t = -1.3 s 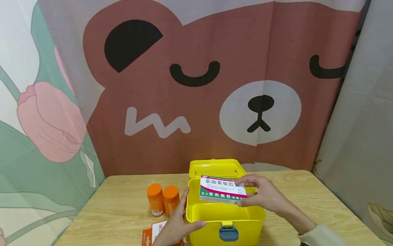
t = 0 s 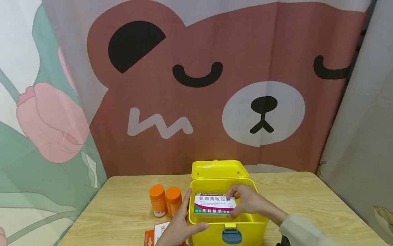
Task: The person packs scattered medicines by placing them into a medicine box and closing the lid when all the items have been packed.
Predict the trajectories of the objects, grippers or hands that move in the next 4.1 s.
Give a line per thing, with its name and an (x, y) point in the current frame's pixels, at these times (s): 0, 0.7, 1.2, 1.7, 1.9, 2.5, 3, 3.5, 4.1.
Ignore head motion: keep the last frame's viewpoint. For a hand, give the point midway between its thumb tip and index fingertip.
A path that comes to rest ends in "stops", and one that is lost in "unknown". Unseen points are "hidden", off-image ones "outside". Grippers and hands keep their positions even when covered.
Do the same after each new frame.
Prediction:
white and green medicine carton: (215, 205) (212, 210) (210, 214) (210, 216) (210, 216) (210, 219) stops
right hand: (231, 210) (229, 214) (229, 217) (229, 219) (230, 220) (229, 222) (229, 221) (223, 213) (225, 197)

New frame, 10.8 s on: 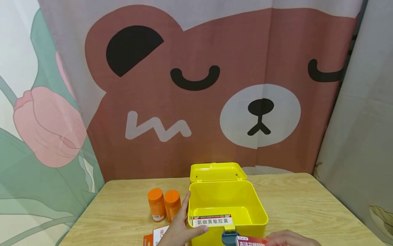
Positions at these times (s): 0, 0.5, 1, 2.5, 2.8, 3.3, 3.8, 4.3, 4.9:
red ibuprofen carton: hidden (254, 237) (243, 225) (236, 204) (234, 202) (230, 200) (225, 205) (221, 209) (219, 213)

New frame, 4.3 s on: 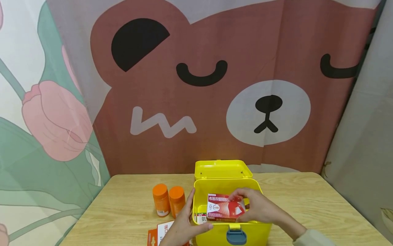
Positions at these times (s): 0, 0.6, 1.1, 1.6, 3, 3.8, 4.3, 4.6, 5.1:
red ibuprofen carton: (225, 208) (223, 211) (220, 214) (218, 215) stops
right hand: (234, 211) (230, 215) (230, 218) (229, 218) (225, 222) (224, 222) (220, 212) (220, 202) (223, 197)

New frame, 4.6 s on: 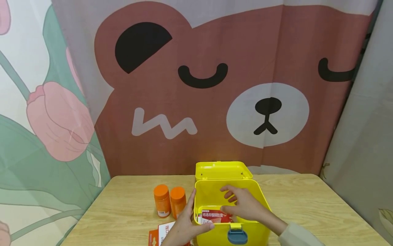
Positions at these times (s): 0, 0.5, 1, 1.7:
right hand: (221, 202) (224, 197) (232, 199) (244, 216)

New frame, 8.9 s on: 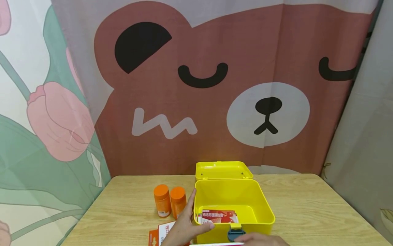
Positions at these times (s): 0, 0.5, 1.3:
white medicine carton with red stripe: (221, 245) (221, 241) (228, 224)
right hand: outside outside (249, 226)

